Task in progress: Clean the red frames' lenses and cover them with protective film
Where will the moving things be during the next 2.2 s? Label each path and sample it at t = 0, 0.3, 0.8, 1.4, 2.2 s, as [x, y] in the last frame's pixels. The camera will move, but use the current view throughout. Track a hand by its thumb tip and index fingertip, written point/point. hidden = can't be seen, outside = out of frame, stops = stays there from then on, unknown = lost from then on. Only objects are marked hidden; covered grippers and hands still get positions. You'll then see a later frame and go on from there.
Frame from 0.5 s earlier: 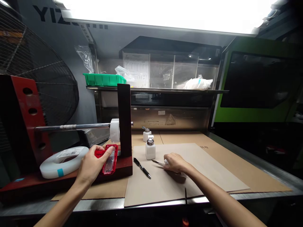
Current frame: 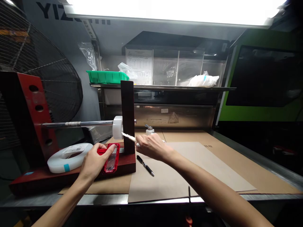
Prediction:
red plastic frame with clear lens: [111, 158] [110, 160] [110, 161] [105, 170] [121, 196]
slim white utility knife: [133, 139] [128, 143] [123, 146] [150, 154] [176, 172]
right hand: [137, 142]/[140, 143] [129, 145]/[134, 144] [126, 145]/[129, 144] [150, 155]/[156, 155] [146, 180]/[124, 175]

